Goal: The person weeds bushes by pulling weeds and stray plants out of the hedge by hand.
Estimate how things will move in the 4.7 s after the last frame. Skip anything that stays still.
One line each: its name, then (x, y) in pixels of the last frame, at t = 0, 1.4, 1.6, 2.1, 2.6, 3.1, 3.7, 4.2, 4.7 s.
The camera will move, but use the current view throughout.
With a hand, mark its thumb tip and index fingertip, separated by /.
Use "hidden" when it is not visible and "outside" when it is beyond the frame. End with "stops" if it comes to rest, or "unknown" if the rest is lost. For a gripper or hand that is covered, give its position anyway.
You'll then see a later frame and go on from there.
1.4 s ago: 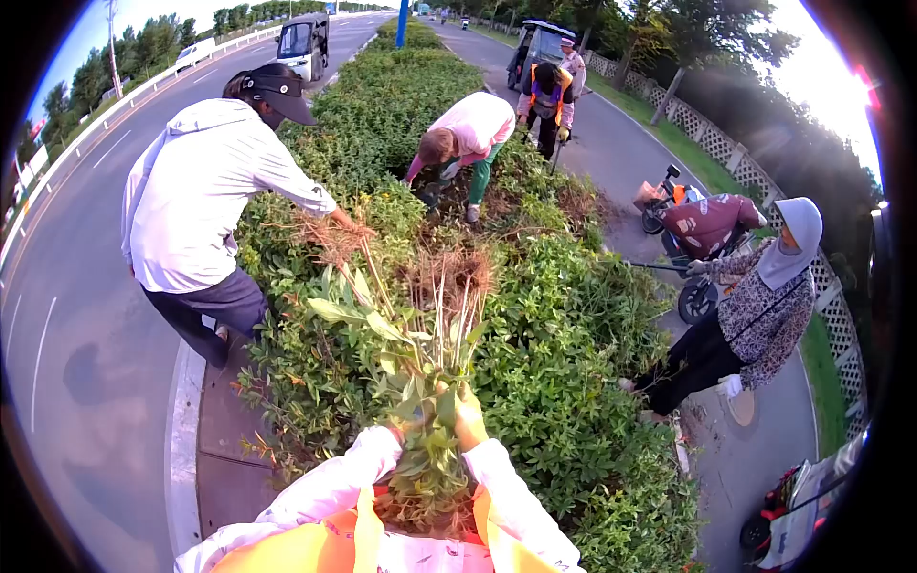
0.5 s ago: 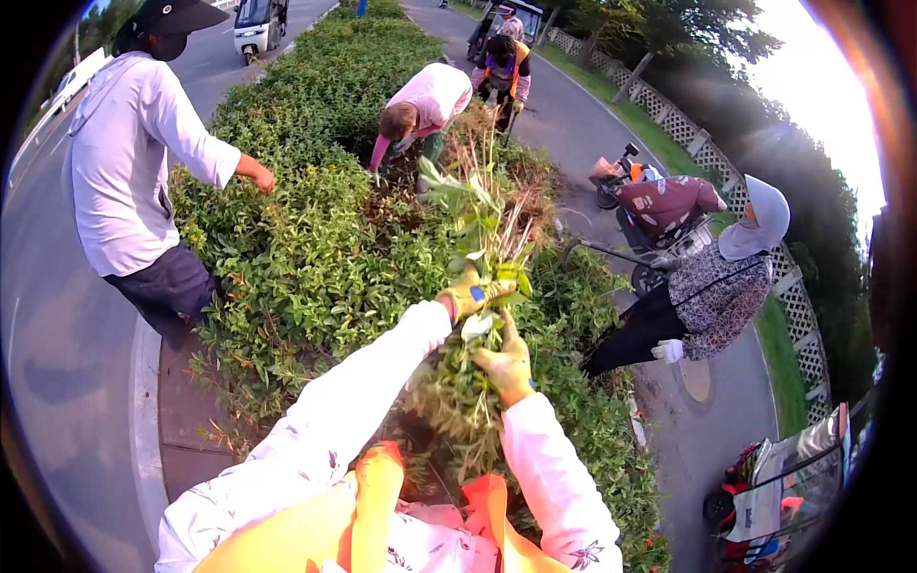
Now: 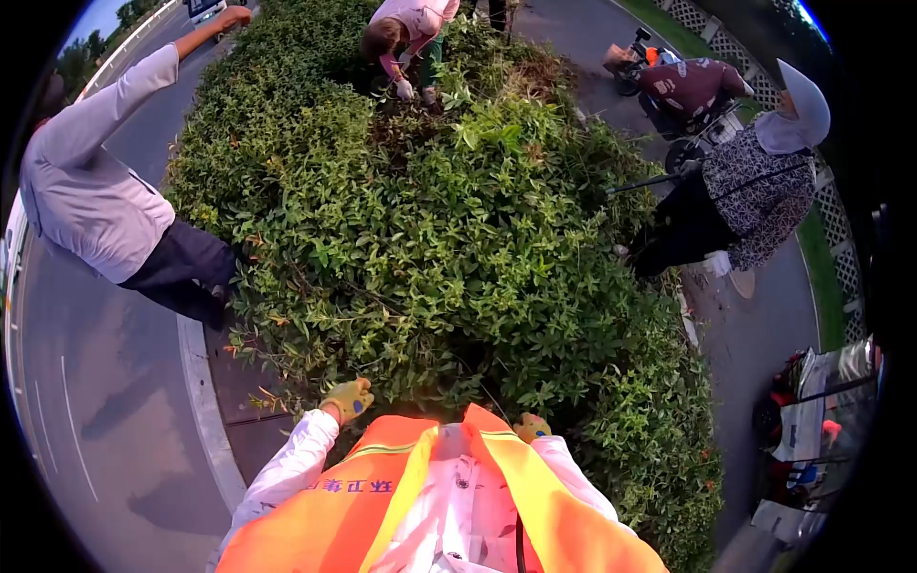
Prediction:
bunch of long reddish-stemmed weeds with roots: hidden hidden hidden hidden (582, 388) (577, 343) (562, 379) (560, 359) (558, 375)
left hand: (369, 401)/(365, 390) (515, 396)/(512, 399) (550, 379)/(545, 382) (566, 398)/(565, 398) (583, 389)/(578, 398) (574, 359)/(567, 368) (572, 399)/(564, 403) (559, 386)/(557, 394) (564, 386)/(561, 394)
right hand: (516, 425)/(522, 422) (604, 405)/(606, 408) (587, 404)/(581, 413) (604, 401)/(604, 406) (575, 402)/(568, 410) (615, 424)/(618, 427) (555, 418)/(549, 423) (610, 400)/(611, 401) (556, 404)/(549, 407)

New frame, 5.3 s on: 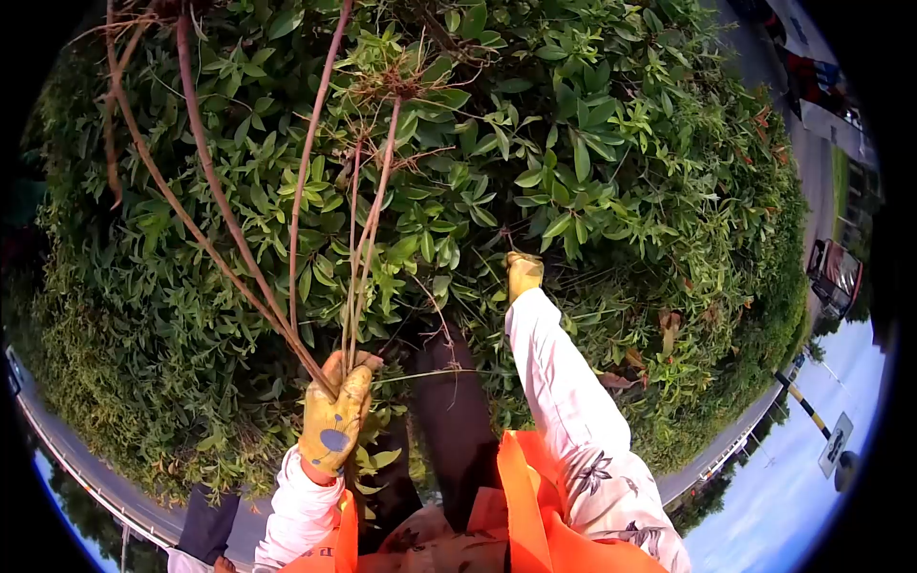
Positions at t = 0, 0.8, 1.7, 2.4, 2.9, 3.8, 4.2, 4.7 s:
bunch of long reddish-stemmed weeds with roots: (318, 294) (360, 257) (425, 216) (457, 246) (423, 240) (411, 230) (422, 231) (423, 243)
left hand: (363, 366)/(373, 362) (411, 366)/(419, 368) (450, 297)/(441, 273) (477, 303)/(473, 304) (446, 307)/(444, 308) (440, 307)/(432, 325) (442, 296)/(435, 311) (440, 316)/(435, 331)
right hand: (505, 260)/(506, 262) (565, 234)/(566, 239) (628, 212)/(633, 208) (473, 343)/(461, 355) (577, 224)/(580, 224) (680, 180)/(685, 174) (597, 216)/(594, 224) (641, 265)/(651, 247)

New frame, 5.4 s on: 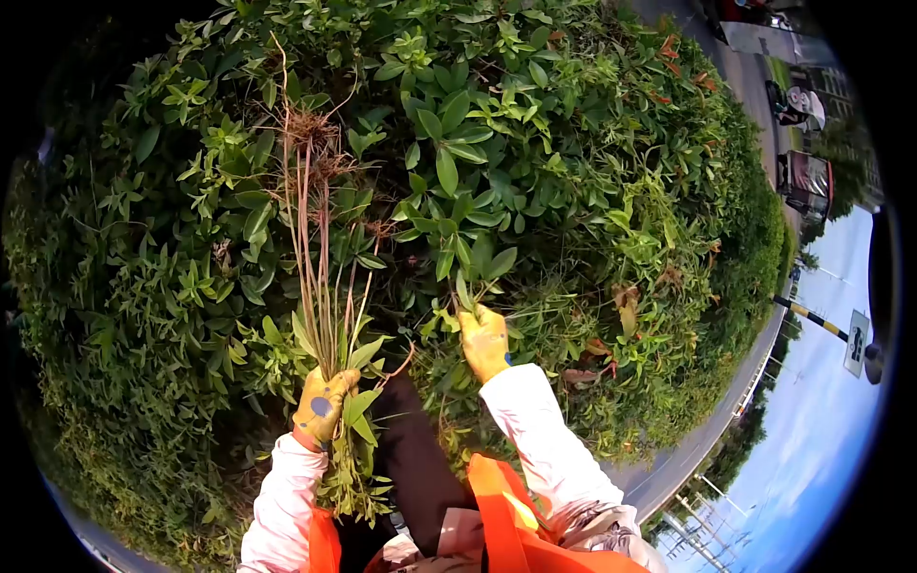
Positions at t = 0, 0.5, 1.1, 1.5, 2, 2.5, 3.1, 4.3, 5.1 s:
bunch of long reddish-stemmed weeds with roots: (327, 308) (392, 252) (378, 267) (353, 266) (316, 282) (312, 294) (318, 289) (278, 337) (246, 337)
left hand: (356, 374)/(355, 383) (418, 279)/(429, 284) (408, 301)/(419, 305) (384, 304)/(395, 317) (346, 329)/(357, 331) (341, 340)/(349, 335) (340, 345)/(361, 348) (328, 407)/(333, 386) (284, 408)/(290, 396)
right hand: (463, 306)/(465, 310) (425, 329)/(430, 330) (414, 342)/(417, 337) (508, 159)/(506, 154) (493, 149)/(495, 147) (464, 205)/(469, 201) (516, 90)/(525, 90) (372, 423)/(379, 411) (420, 94)/(422, 89)

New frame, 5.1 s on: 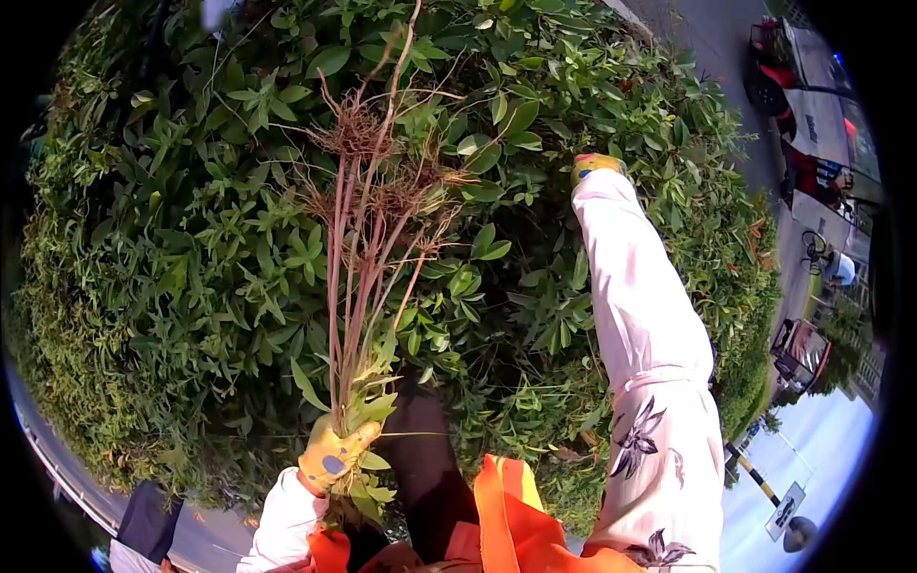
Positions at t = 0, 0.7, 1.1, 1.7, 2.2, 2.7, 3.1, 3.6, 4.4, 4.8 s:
bunch of long reddish-stemmed weeds with roots: (351, 337) (393, 282) (485, 202) (465, 221) (413, 299) (406, 311) (450, 308) (423, 304) (429, 314) (434, 320)
left hand: (377, 426)/(380, 413) (420, 367)/(423, 376) (501, 265)/(490, 267) (473, 269)/(468, 277) (461, 350)/(469, 362) (460, 369)/(466, 361) (485, 363)/(492, 358) (473, 363)/(479, 356) (474, 384)/(479, 379) (478, 391)/(480, 381)
right hand: (580, 179)/(580, 172) (516, 241)/(519, 239) (509, 235)/(505, 232) (514, 207)/(503, 206) (477, 384)/(476, 376) (524, 146)/(512, 154) (508, 414)/(495, 393) (578, 161)/(562, 167) (523, 88)/(534, 98) (497, 134)/(492, 128)

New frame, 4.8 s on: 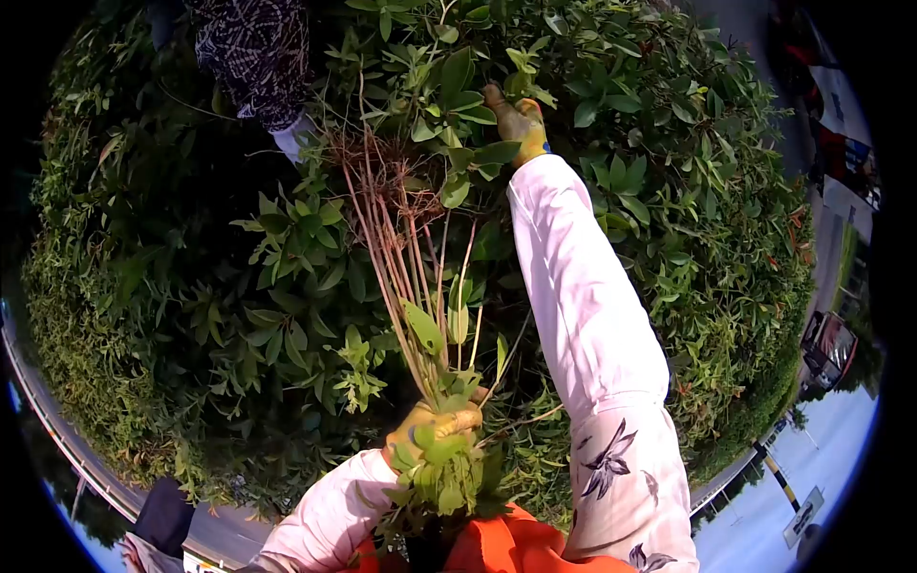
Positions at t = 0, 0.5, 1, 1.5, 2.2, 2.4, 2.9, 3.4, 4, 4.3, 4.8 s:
bunch of long reddish-stemmed weeds with roots: (426, 329) (449, 356) (424, 347) (478, 359) (456, 340) (455, 344) (455, 341) (433, 338) (432, 405) (159, 450) hidden
crumpled white plastic bag: hidden hidden hidden hidden hidden hidden hidden hidden hidden (437, 469) (88, 315)
left hand: (473, 413)/(480, 399) (489, 419)/(508, 414) (460, 409)/(467, 413) (505, 421)/(519, 409) (487, 401)/(502, 397) (488, 413)/(499, 405) (488, 402)/(499, 391) (461, 413)/(471, 408) (366, 492)/(391, 489) (206, 516)/(228, 513) (78, 460)/(74, 449)
right hand: (497, 109)/(492, 103) (512, 454)/(504, 440) (605, 204)/(595, 203) (523, 508)/(505, 488) (620, 221)/(618, 223) (557, 366)/(553, 354) (745, 175)/(741, 171) (641, 201)/(647, 192) (313, 549)/(313, 526) outside (234, 554)/(222, 547)

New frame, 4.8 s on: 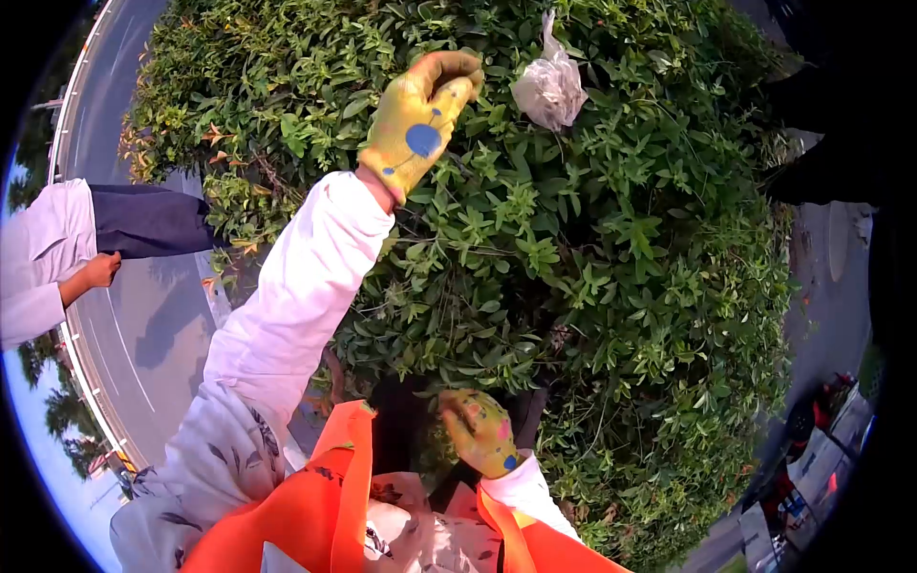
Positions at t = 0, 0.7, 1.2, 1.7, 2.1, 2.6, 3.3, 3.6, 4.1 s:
small bunch of thin green weeds: hidden hidden hidden hidden (511, 319) (512, 336) (502, 351) (526, 373) (486, 355)
left hand: (463, 103)/(468, 91) (513, 264)/(510, 250) (464, 289)/(469, 279) (483, 267)/(485, 262) (503, 308)/(509, 308) (510, 343)/(510, 340) (502, 389)/(504, 375) (524, 386)/(528, 378) (500, 362)/(502, 363)
right hand: (456, 409)/(457, 394) (540, 267)/(533, 269) (523, 280)/(527, 252) (473, 283)/(468, 273) (514, 302)/(513, 290) (536, 283)/(534, 281) (533, 310)/(525, 312) (540, 369)/(534, 371) (556, 286)/(555, 281)

